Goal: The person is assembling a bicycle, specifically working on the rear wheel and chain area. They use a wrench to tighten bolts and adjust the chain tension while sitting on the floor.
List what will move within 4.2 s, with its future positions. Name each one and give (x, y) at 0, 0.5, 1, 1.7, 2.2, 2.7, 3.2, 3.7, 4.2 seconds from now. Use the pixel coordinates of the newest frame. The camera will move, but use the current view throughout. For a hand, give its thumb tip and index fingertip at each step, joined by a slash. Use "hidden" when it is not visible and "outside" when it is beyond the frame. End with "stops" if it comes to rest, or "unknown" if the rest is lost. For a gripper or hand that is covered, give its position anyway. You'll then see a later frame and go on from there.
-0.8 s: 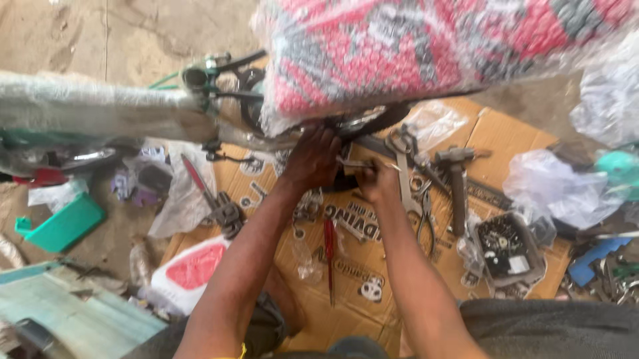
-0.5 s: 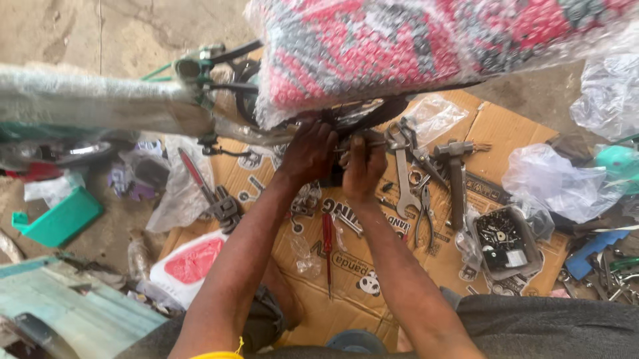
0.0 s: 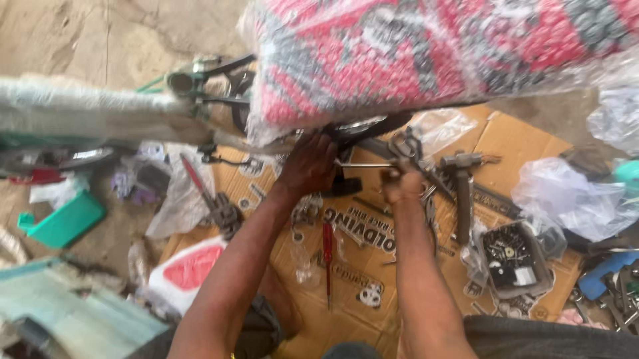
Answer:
silver metal wrench: (371, 166) (383, 161) (372, 161) (384, 155) (391, 159) (374, 163) (389, 155) (374, 166) (392, 158)
left hand: (332, 160)/(333, 145) (333, 155)/(335, 150) (324, 137)/(319, 144) (328, 137)/(323, 143) (333, 142)/(336, 129) (329, 140)/(331, 141) (330, 144)/(326, 145) (333, 135)/(337, 128) (330, 148)/(325, 146)
right hand: (406, 151)/(404, 150) (411, 137)/(420, 129) (347, 161)/(347, 155) (359, 162)/(359, 160) (363, 168)/(365, 166) (349, 159)/(350, 155) (358, 163)/(361, 160) (356, 173)/(357, 169) (358, 165)/(365, 162)

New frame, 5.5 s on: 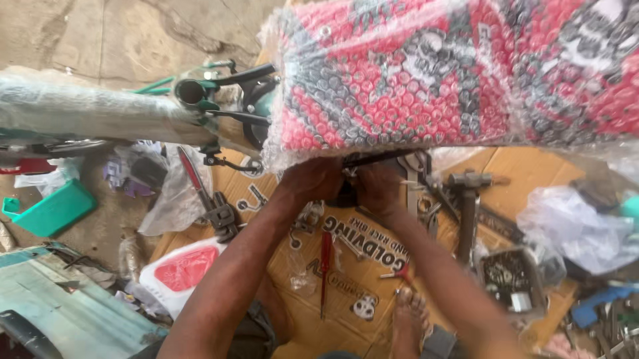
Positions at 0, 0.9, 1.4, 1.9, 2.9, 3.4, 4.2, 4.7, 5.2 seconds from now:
silver metal wrench: (384, 179) (366, 186) (400, 170) (365, 175) (359, 175) (393, 170) (369, 170) (394, 167) (397, 182)
left hand: (338, 169)/(331, 177) (336, 155)/(331, 158) (340, 154)/(334, 154) (336, 156)/(333, 150) (336, 171)/(332, 170) (340, 154)/(341, 149) (339, 150)/(333, 151) (342, 151)/(337, 150) (343, 177)/(336, 179)
right hand: (351, 176)/(354, 169) (354, 188)/(355, 180) (371, 175)/(377, 174) (352, 173)/(358, 173) (349, 170)/(346, 164) (376, 172)/(379, 171) (361, 173)/(357, 163) (407, 169)/(410, 174) (370, 180)/(372, 180)

